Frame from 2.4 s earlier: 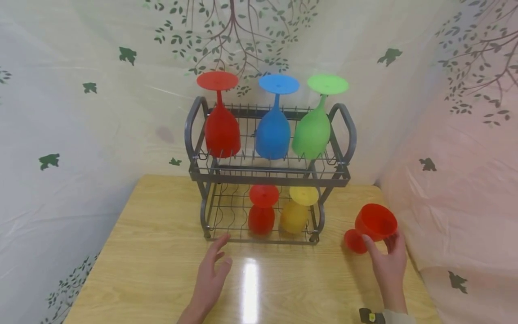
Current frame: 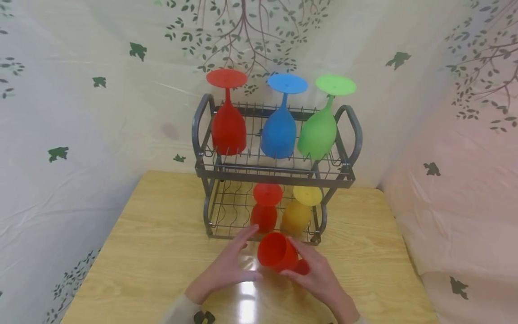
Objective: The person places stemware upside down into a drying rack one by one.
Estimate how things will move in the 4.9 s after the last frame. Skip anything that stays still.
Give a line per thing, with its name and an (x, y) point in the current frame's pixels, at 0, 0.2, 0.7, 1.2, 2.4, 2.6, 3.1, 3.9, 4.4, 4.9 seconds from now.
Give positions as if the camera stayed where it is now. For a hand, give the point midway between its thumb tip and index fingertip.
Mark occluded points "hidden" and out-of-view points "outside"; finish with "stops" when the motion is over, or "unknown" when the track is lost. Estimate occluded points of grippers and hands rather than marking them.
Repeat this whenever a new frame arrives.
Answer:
red plastic wine glass: (281, 255) (278, 257) (273, 260) (272, 260) (265, 255) (263, 254) (261, 249) (267, 249) stops
left hand: (262, 250) (265, 252) (265, 256) (264, 256) (243, 251) (241, 249) (240, 245) (248, 247) (250, 248) (241, 244)
right hand: (285, 255) (281, 256) (275, 259) (274, 259) (318, 252) (318, 252) (309, 254) (278, 257) (276, 252) (274, 247)

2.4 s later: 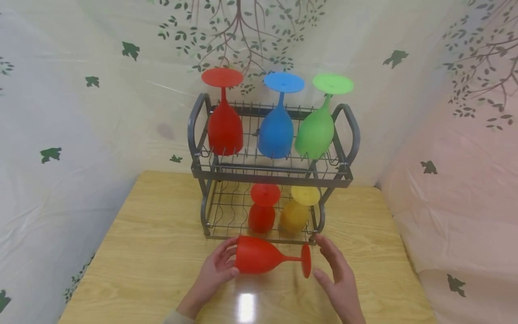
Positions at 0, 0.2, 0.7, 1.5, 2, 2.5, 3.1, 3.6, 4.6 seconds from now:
red plastic wine glass: (264, 257) (262, 255) (259, 251) (266, 250) (266, 249) (265, 247) (258, 239) (245, 227) (229, 215)
left hand: (241, 253) (239, 251) (238, 247) (246, 249) (248, 250) (239, 246) (201, 238) (190, 237) (186, 240)
right hand: (317, 252) (317, 253) (307, 254) (277, 258) (274, 253) (272, 248) (262, 243) (248, 230) (230, 216)

